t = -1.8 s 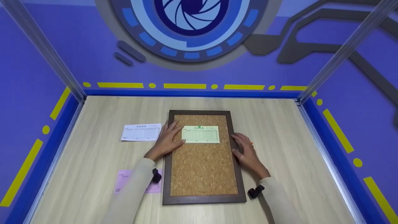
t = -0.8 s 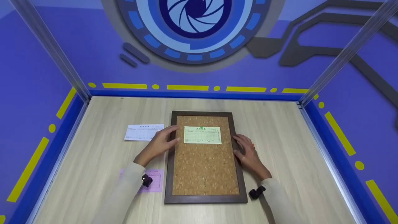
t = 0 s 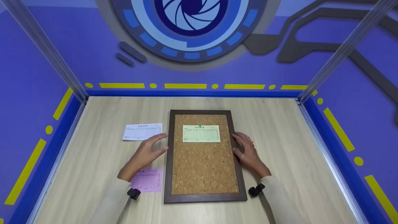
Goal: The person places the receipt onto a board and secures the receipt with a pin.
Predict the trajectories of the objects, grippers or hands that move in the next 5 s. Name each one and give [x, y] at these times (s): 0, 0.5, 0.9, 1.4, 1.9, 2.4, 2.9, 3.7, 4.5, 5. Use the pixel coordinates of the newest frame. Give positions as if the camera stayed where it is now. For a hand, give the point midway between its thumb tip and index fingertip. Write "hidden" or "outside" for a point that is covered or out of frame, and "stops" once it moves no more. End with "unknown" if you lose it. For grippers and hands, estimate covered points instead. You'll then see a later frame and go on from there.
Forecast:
left hand: [170, 144] [161, 150] [153, 156] [140, 164] [132, 172] [125, 172] [123, 173] [123, 174] [124, 169] [123, 170]

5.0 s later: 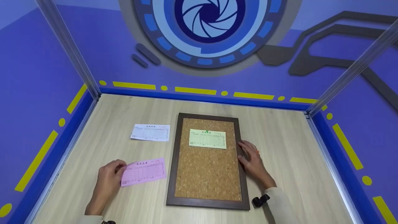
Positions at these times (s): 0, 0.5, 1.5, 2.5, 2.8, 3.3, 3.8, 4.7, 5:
pink receipt: [144, 172] [143, 173] [142, 168] [141, 164] [141, 162] [142, 161] [143, 159] [149, 154] [151, 152]
left hand: [129, 168] [129, 167] [126, 161] [125, 159] [125, 158] [127, 155] [127, 153] [133, 148] [135, 146]

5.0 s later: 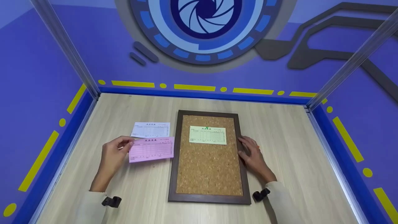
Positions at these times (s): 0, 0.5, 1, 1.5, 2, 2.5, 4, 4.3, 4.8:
pink receipt: [151, 149] [153, 149] [155, 148] [159, 148] [163, 148] [166, 148] [183, 148] [185, 148] [188, 148]
left hand: [136, 144] [137, 144] [140, 144] [143, 143] [148, 143] [152, 142] [169, 141] [171, 141] [174, 141]
right hand: [241, 147] [241, 147] [241, 147] [241, 147] [241, 147] [239, 147] [221, 154] [218, 155] [214, 156]

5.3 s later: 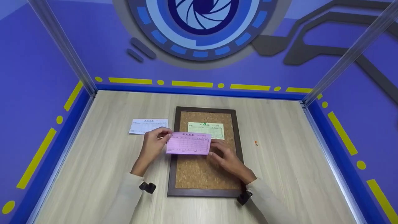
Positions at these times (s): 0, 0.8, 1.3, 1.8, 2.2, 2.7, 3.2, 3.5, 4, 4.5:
pink receipt: [188, 143] [194, 144] [199, 145] [204, 147] stops
left hand: [175, 136] [178, 138] [182, 138] [188, 141] stops
right hand: [209, 151] [216, 153] [221, 154] [225, 156] [226, 157] [229, 157] stops

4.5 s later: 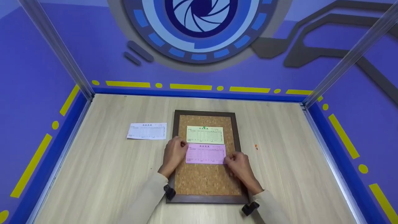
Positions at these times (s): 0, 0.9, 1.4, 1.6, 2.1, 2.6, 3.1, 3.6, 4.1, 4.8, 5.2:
right hand: [230, 162] [229, 163] [229, 162] [230, 161] [233, 156] [244, 150] [247, 152] [248, 153] [250, 153] [257, 148] [258, 149]

